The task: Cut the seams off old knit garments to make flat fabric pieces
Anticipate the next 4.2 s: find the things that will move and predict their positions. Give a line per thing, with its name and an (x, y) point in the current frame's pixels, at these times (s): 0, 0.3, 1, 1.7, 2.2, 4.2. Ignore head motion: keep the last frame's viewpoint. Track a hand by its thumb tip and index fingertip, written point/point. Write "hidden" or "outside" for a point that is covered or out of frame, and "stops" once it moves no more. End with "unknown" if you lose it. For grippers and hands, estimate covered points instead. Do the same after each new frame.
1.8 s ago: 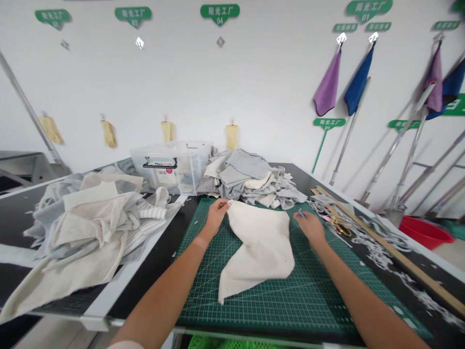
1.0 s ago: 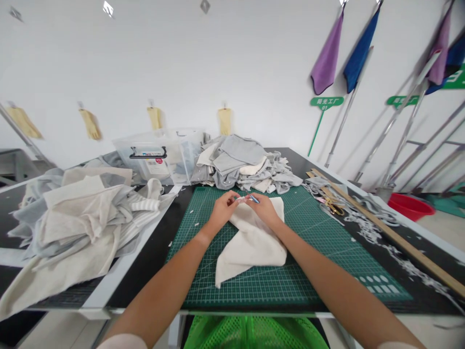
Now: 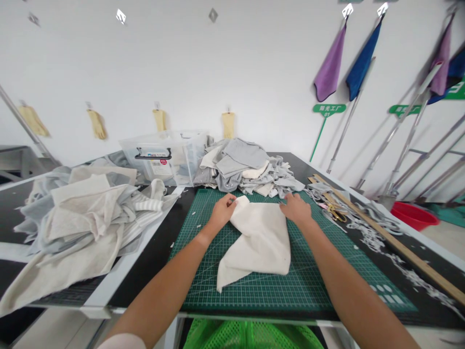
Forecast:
cream knit fabric piece: (258, 238) (257, 242) (260, 198) (287, 200) (281, 193) (258, 254)
left hand: (237, 203)/(237, 201) (249, 204)/(247, 203) (240, 198)/(242, 196) (213, 180)/(214, 184) (213, 177)/(215, 181) (195, 264)/(201, 271)
right hand: (281, 204)/(284, 200) (254, 203)/(251, 202) (304, 155)/(302, 156) (340, 144)/(340, 148) (341, 154)/(342, 155) (325, 263)/(321, 267)

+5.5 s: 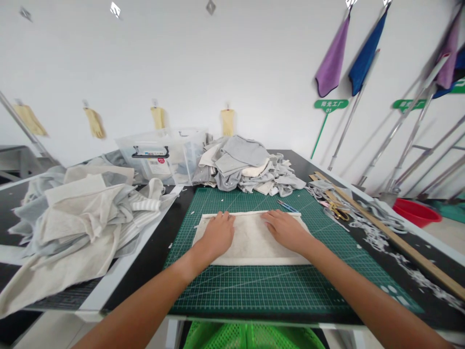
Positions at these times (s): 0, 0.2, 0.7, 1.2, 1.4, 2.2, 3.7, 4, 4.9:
cream knit fabric piece: (252, 239) (250, 239) (248, 235) (246, 233) (245, 232) (241, 231) (240, 219) (248, 200) (260, 135)
left hand: (233, 227)/(235, 219) (233, 223)/(232, 215) (224, 218)/(222, 214) (223, 216)/(218, 212) (219, 214)/(214, 209) (208, 198)/(205, 208) (195, 188)/(197, 192) (192, 175)/(192, 178) (174, 84)/(179, 94)
right hand: (268, 223)/(262, 219) (264, 222)/(261, 217) (261, 220)/(258, 212) (259, 219)/(257, 210) (258, 218)/(256, 209) (265, 213)/(259, 208) (296, 191)/(292, 197) (313, 173)/(309, 180) (385, 74)/(370, 87)

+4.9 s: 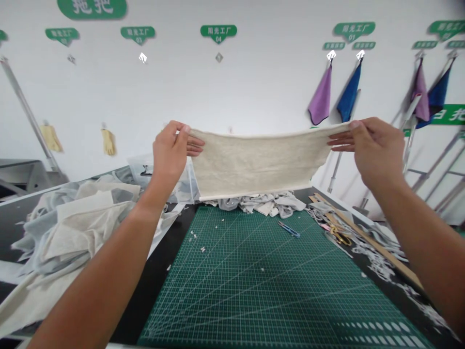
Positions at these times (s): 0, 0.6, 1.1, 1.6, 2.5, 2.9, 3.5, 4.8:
cream knit fabric piece: (258, 163) (262, 169) (258, 184) (263, 238) (230, 228) (104, 186) (93, 218) (93, 218)
left hand: (190, 126)/(193, 131) (186, 120)/(188, 128) (193, 134)/(195, 142) (257, 187)/(258, 197) (217, 187)/(217, 184) (64, 155)/(51, 155) (84, 227)/(78, 217) (209, 189)/(209, 188)
right hand: (353, 123)/(344, 130) (362, 116)/(351, 124) (340, 137)/(334, 144) (266, 185)/(266, 194) (262, 204)/(263, 216) (277, 210)/(281, 221) (273, 221)/(276, 233) (251, 232)/(253, 241)

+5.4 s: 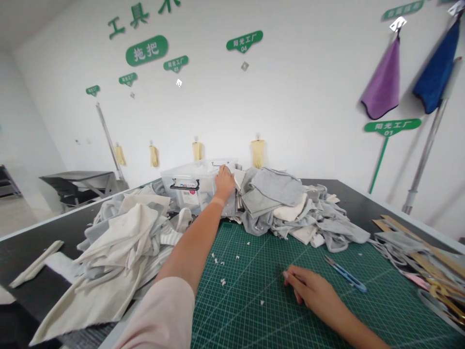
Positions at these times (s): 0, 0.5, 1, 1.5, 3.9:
white ribbed fabric piece: (237, 180) (229, 144) (275, 261) outside outside
left hand: (232, 174)/(229, 168) (220, 102)/(215, 95) (257, 182)/(261, 165) (272, 276)/(271, 244) (231, 254)/(227, 257)
right hand: (286, 272)/(289, 288) (286, 271)/(290, 286) (317, 306)/(316, 245) (333, 259)/(307, 244) (359, 286)/(369, 288)

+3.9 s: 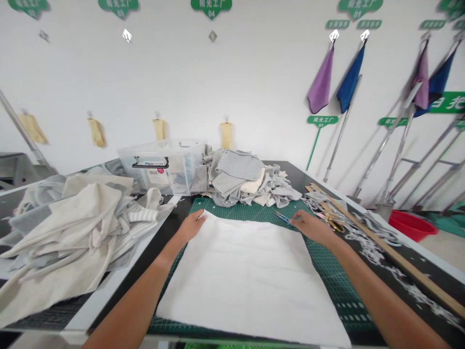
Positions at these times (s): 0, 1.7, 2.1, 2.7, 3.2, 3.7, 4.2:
blue thread snips: (286, 219) (217, 209) (219, 214) hidden hidden hidden hidden
right hand: (292, 221)/(297, 221) (219, 210)/(222, 209) (217, 208)/(218, 210) unknown

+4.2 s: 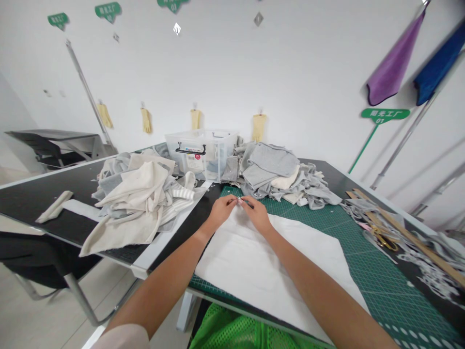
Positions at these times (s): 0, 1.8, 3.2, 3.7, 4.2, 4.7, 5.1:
left hand: (236, 201)/(238, 204) (231, 206)/(232, 206) (306, 218)/(305, 216) (309, 223)/(319, 219) (313, 220)/(310, 222) (316, 222)/(315, 221) (312, 219)/(314, 218)
right hand: (242, 201)/(240, 201) (270, 189)/(268, 194) (327, 218)/(325, 225) (325, 220)/(336, 231) (327, 222)/(323, 223) stops

